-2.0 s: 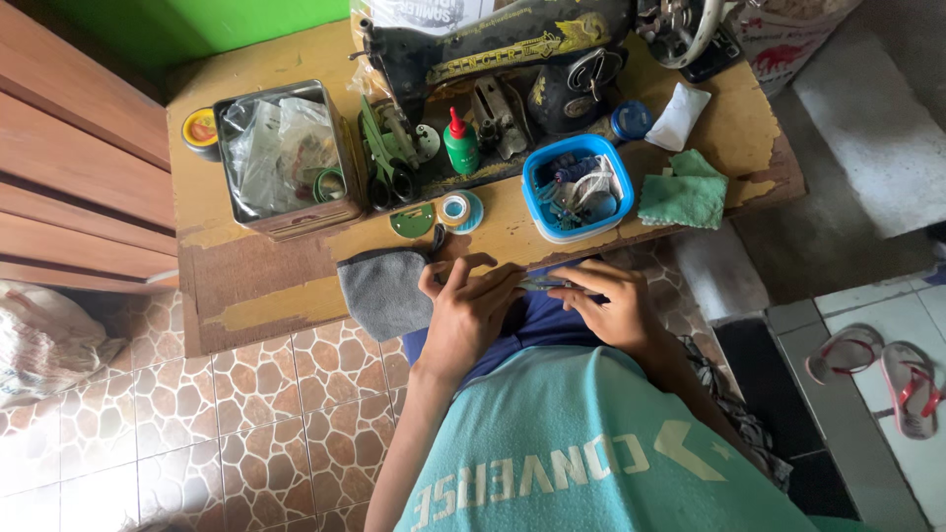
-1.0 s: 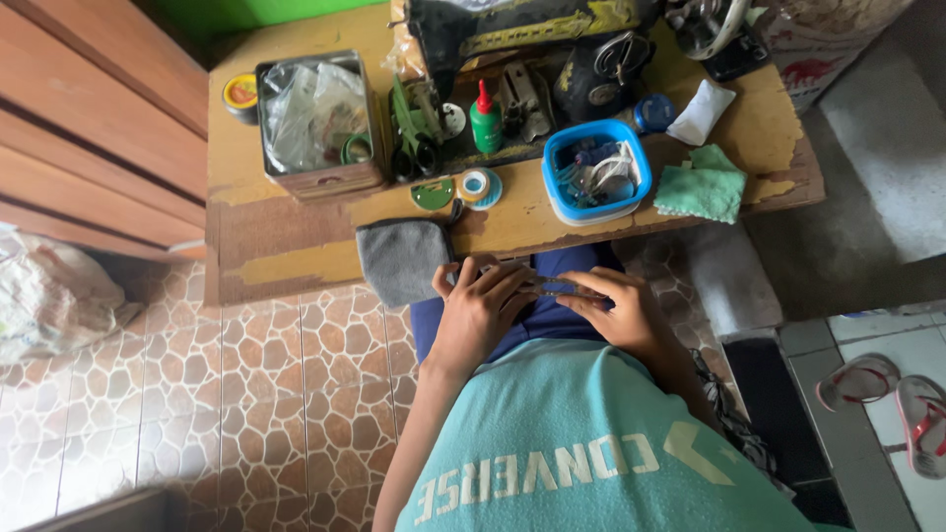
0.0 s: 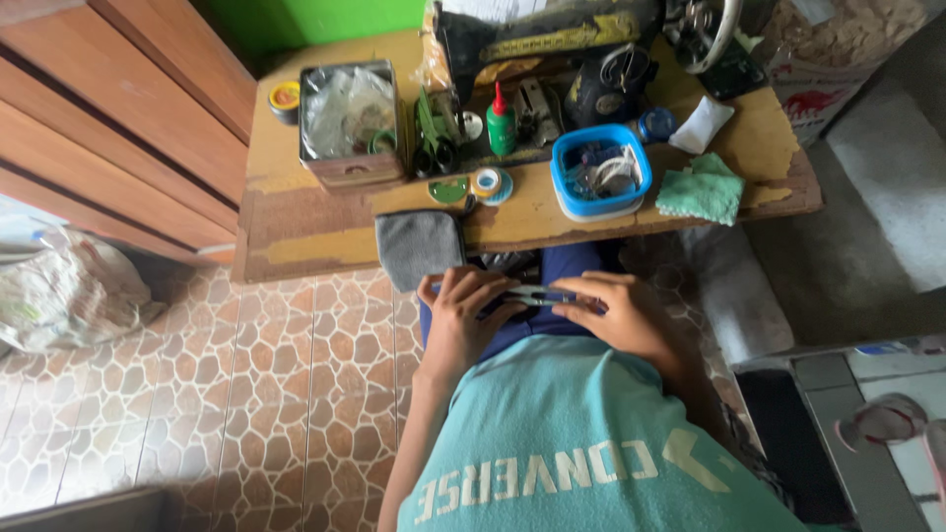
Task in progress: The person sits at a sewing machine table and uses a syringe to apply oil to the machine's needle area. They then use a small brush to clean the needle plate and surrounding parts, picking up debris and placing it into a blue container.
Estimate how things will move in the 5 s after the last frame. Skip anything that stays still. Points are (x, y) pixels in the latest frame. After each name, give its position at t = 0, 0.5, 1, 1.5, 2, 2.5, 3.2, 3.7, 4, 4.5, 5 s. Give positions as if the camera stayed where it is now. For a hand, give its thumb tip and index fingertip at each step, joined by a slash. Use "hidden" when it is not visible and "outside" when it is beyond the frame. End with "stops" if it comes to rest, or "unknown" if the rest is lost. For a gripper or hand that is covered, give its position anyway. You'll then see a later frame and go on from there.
small metal thread snips: (541, 297) (544, 292) (547, 295) (552, 301) (550, 301) (551, 297) (551, 300) (553, 298) (558, 294) (561, 296) (555, 305)
right hand: (555, 311)/(551, 285) (563, 310)/(555, 281) (564, 310)/(556, 283) (569, 313)/(556, 290) (567, 310)/(557, 289) (569, 309)/(559, 289) (567, 310)/(558, 291) (569, 309)/(561, 287) (582, 304)/(572, 283) (583, 307)/(573, 286) (573, 317)/(563, 297)

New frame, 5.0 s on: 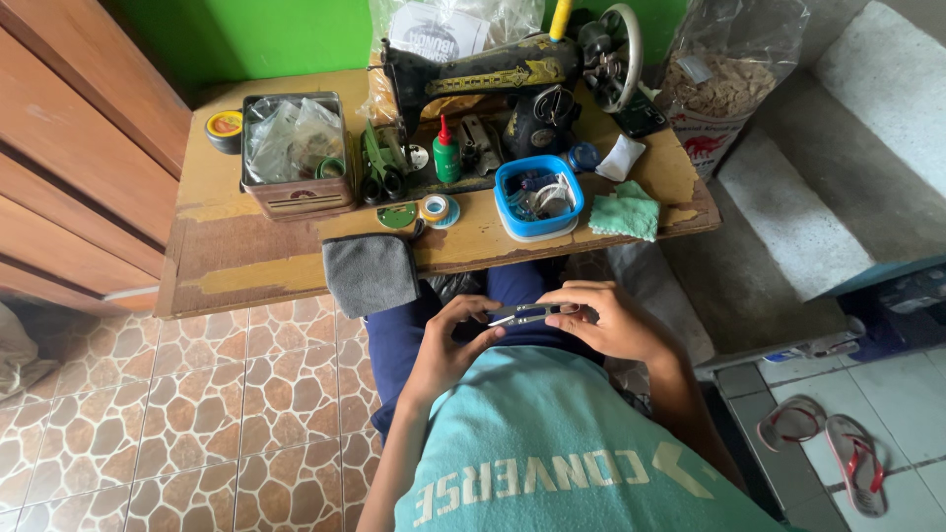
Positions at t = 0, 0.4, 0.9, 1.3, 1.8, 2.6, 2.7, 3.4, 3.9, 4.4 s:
small metal thread snips: (531, 313) (529, 314) (526, 315) (521, 312) (510, 311) (510, 314) (510, 315) (512, 316) (514, 318) (496, 307)
left hand: (505, 336)/(498, 311) (505, 332)/(501, 309) (508, 331)/(501, 312) (507, 327)/(499, 308) (495, 324)/(484, 305) (498, 328)/(474, 311) (498, 330)/(473, 314) (499, 325)/(477, 318) (500, 326)/(480, 323) (479, 314)/(457, 312)
right hand: (548, 323)/(538, 306) (547, 324)/(537, 304) (539, 325)/(532, 307) (535, 321)/(530, 303) (526, 321)/(521, 303) (529, 323)/(521, 307) (529, 324)/(521, 307) (534, 319)/(524, 307) (535, 321)/(524, 309) (512, 313)/(505, 301)

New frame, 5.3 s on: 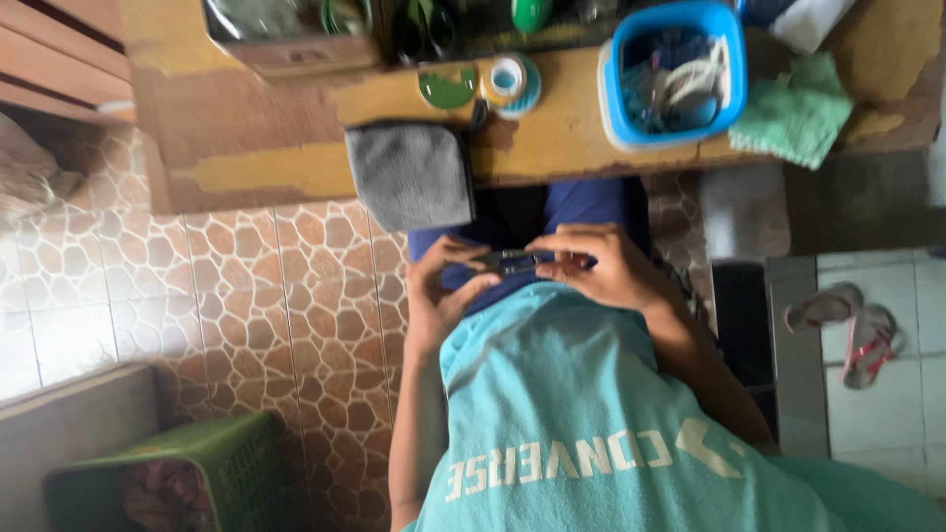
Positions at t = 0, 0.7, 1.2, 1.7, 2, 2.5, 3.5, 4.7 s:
small metal thread snips: (519, 260) (525, 233) (501, 219) (493, 200) (483, 194) stops
left hand: (496, 281)/(481, 262) (509, 237)/(499, 226) (504, 231)/(502, 214) (491, 207)/(496, 196) (485, 189)/(491, 187) (485, 189)/(493, 184) (484, 195)/(488, 188) (478, 179)/(489, 168)
right hand: (538, 274)/(531, 250) (556, 249)/(540, 241) (523, 236)/(512, 235) (507, 221)/(492, 226) (503, 218)/(495, 233) (501, 219)/(488, 227) (487, 217)/(473, 221) (490, 227)/(486, 232)

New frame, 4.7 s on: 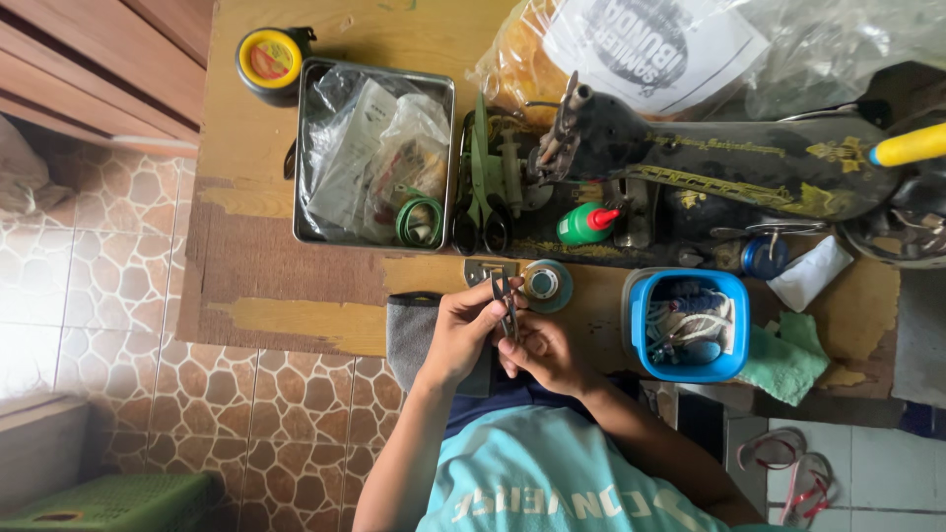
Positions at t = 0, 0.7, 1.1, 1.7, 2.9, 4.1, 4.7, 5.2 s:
left hand: (506, 301)/(518, 281) (512, 302)/(516, 293) (506, 294)/(514, 285) (499, 294)/(511, 285) (490, 294)/(501, 289) (490, 285)/(497, 288) (469, 271)/(493, 267) (467, 277)/(491, 271)
right hand: (507, 345)/(501, 343) (529, 329)/(512, 325) (529, 321)/(514, 327) (518, 330)/(508, 325) (520, 319)/(503, 328) stops

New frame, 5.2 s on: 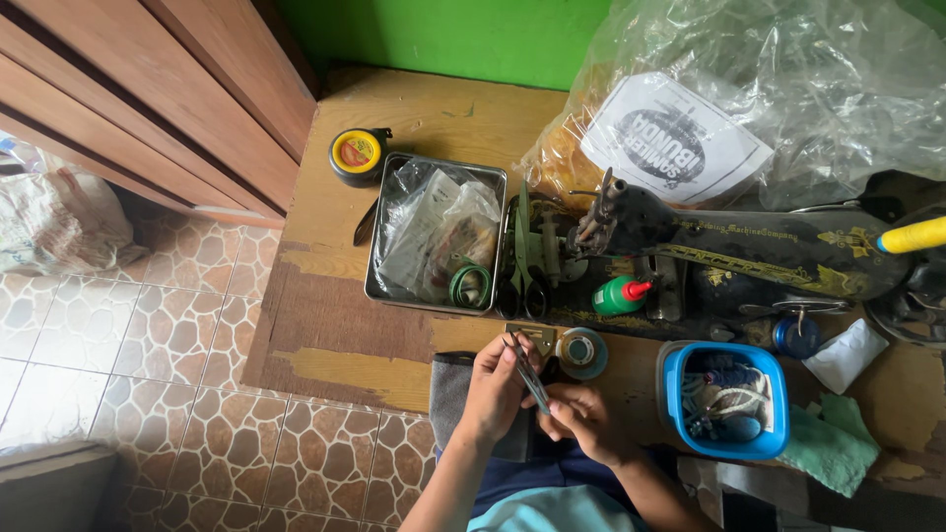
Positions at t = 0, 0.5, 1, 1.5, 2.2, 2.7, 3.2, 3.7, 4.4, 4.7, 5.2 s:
left hand: (507, 349)/(528, 347) (542, 364)/(551, 343) (542, 366)/(553, 356) (540, 363)/(549, 359) (527, 365)/(541, 356) (507, 364)/(527, 352) (520, 363)/(535, 345) (520, 366)/(531, 353) (528, 372)/(534, 360) (530, 375)/(533, 359) (517, 362)/(534, 342)
right hand: (552, 403)/(528, 406) (558, 393)/(536, 395) (551, 395)/(532, 404) (548, 396)/(530, 401) (548, 401)/(529, 409) (544, 415)/(530, 426) (558, 411)/(566, 366) (552, 422)/(552, 384) (551, 416)/(544, 404) (549, 413)/(541, 395) (541, 415)/(530, 400)

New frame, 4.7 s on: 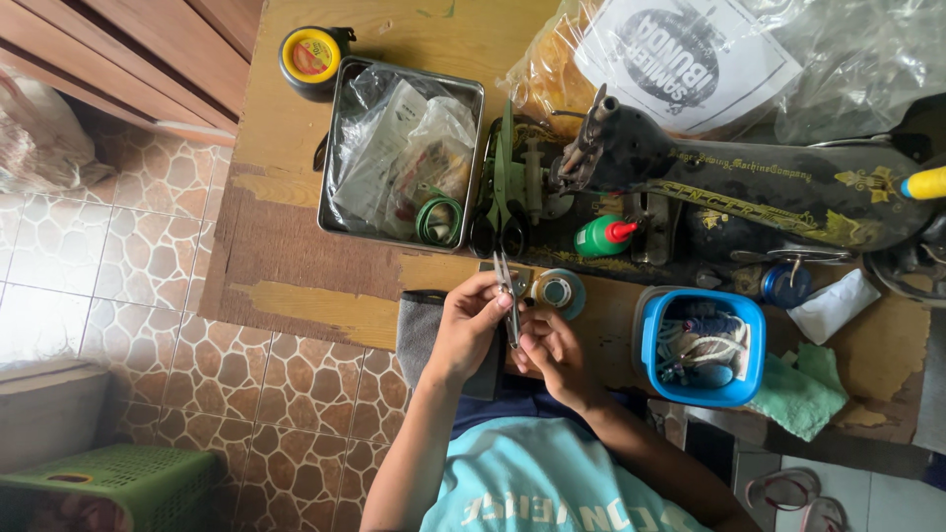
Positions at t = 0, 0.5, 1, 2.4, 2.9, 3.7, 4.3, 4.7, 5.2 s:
small metal thread snips: (508, 300) (497, 299) (504, 303) (534, 310) (528, 304) (529, 312) stops
left hand: (506, 300)/(512, 283) (493, 286)/(514, 264) (500, 291)/(519, 270) (514, 300)/(529, 283) (518, 303)/(527, 284) (518, 305)/(527, 291) (522, 307)/(528, 303) (520, 309)/(527, 297) (521, 309)/(525, 305)
right hand: (526, 339)/(519, 320) (516, 340)/(506, 324) (516, 346)/(511, 324) (554, 311)/(530, 337) (535, 327)/(519, 326) stops

